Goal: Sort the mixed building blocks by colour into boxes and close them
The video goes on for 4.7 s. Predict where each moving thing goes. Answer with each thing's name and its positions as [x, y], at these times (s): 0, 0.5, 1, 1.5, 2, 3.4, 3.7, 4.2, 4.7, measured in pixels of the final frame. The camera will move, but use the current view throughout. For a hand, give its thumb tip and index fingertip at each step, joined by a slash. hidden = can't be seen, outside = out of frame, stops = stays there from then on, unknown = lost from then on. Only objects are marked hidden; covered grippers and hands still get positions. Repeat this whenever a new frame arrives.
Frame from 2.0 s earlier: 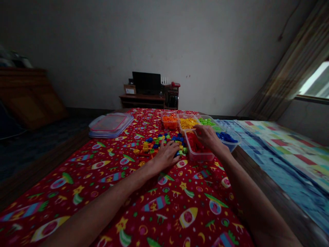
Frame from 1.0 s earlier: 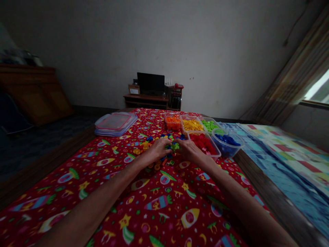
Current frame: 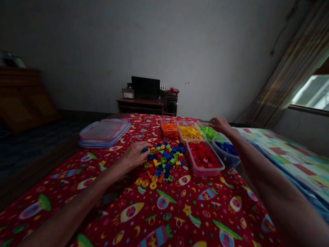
blue building blocks: hidden hidden hidden hidden [160, 157] [225, 132] hidden hidden hidden
blue building blocks: hidden hidden hidden hidden hidden hidden hidden [168, 156] [162, 153]
right hand: [208, 126]/[209, 123] [167, 145]/[171, 146] [174, 145]/[172, 147] [175, 155]/[170, 154] [164, 156]/[161, 155] [223, 133]/[221, 130] [212, 130]/[208, 125] [172, 160]/[165, 156] [159, 156]/[153, 151]

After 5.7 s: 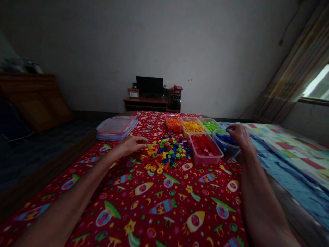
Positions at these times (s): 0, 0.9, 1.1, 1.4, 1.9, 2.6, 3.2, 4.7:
yellow building blocks: hidden [151, 148] [142, 147] [145, 146] [151, 146] [159, 144] [193, 121] hidden
left hand: [148, 145]/[149, 144] [151, 151]/[152, 151] [143, 150]/[143, 151] [141, 160]/[139, 161] [147, 156]/[146, 157] [160, 146]/[158, 144] [156, 146]/[156, 142] [154, 144]/[154, 141]
right hand: [228, 129]/[227, 127] [175, 150]/[172, 152] [166, 153]/[164, 153] [166, 156]/[163, 159] [168, 152]/[162, 151] [165, 150]/[160, 147] [194, 120]/[192, 118] [165, 147]/[163, 147]

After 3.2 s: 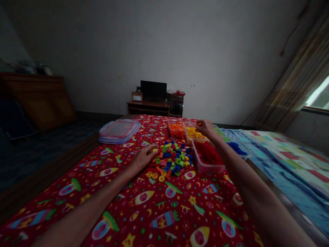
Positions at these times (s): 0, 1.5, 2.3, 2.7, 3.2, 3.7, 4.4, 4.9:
left hand: [159, 151]/[158, 148] [156, 150]/[157, 146] [162, 146]/[158, 139] [151, 159]/[145, 161] [150, 161]/[148, 162] [159, 148]/[158, 140] [148, 148]/[151, 145] [148, 148]/[151, 146]
right hand: [198, 127]/[196, 125] [168, 153]/[165, 153] [159, 153]/[156, 151] [162, 146]/[164, 145] [163, 150]/[165, 146] [160, 154]/[157, 152] [193, 123]/[194, 123] [161, 142]/[163, 142]

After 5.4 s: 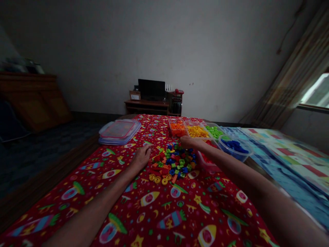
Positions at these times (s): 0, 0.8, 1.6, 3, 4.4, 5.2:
blue building blocks: hidden [178, 145] [172, 147] hidden hidden hidden
left hand: [150, 149]/[154, 146] [163, 153]/[170, 150] [171, 148]/[169, 148] [168, 158]/[170, 152] [155, 146]/[157, 146] [161, 149]/[164, 146]
right hand: [182, 144]/[180, 147] [180, 149]/[171, 144] [169, 152]/[169, 151] [184, 158]/[179, 157] [222, 128]/[217, 127] [169, 155]/[166, 158]

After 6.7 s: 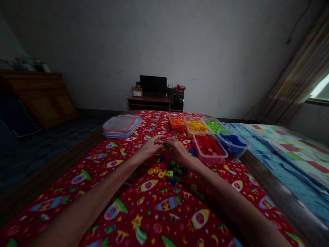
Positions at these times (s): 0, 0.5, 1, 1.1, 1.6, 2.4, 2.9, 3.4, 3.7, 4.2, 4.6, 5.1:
green building blocks: [167, 145] [174, 142] [168, 144] [167, 144] hidden hidden hidden hidden hidden hidden hidden hidden
green building blocks: hidden hidden hidden hidden hidden hidden hidden hidden [170, 140] [213, 123] hidden hidden
left hand: [165, 145]/[165, 137] [145, 154]/[151, 152] [159, 144]/[158, 145] [164, 144]/[163, 142] [148, 137]/[149, 137] [147, 142]/[149, 141] [157, 145]/[159, 143] [164, 151]/[168, 151] [163, 148]/[163, 152] [154, 144]/[156, 146] [154, 145]/[157, 147] [154, 143]/[157, 140]
right hand: [166, 150]/[163, 147] [171, 144]/[169, 141] [167, 146]/[166, 146] [165, 149]/[162, 144] [200, 123]/[199, 124] [204, 113]/[202, 115] [172, 146]/[170, 144] [167, 145]/[165, 145] [172, 143]/[171, 145] [214, 126]/[210, 125] [207, 118]/[207, 117] [164, 144]/[164, 147]

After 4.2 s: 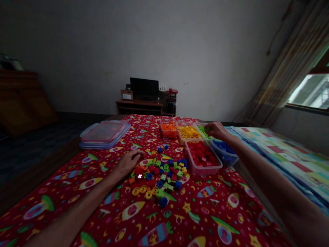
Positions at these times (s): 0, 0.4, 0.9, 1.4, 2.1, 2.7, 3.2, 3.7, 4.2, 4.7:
yellow building blocks: hidden hidden hidden hidden [157, 153] [169, 146] hidden hidden hidden hidden
left hand: [142, 156]/[145, 157] [142, 157]/[145, 158] [142, 154]/[147, 150] [152, 165]/[157, 162] [156, 157]/[153, 151] [143, 151]/[145, 151] [140, 156]/[144, 155] [147, 153]/[149, 151] [177, 198]/[179, 190] [150, 160]/[152, 161]
right hand: [208, 133]/[204, 132] [200, 124]/[200, 123] [154, 155]/[154, 157] [168, 158]/[167, 159] [162, 159]/[156, 156] [173, 152]/[171, 155] unknown

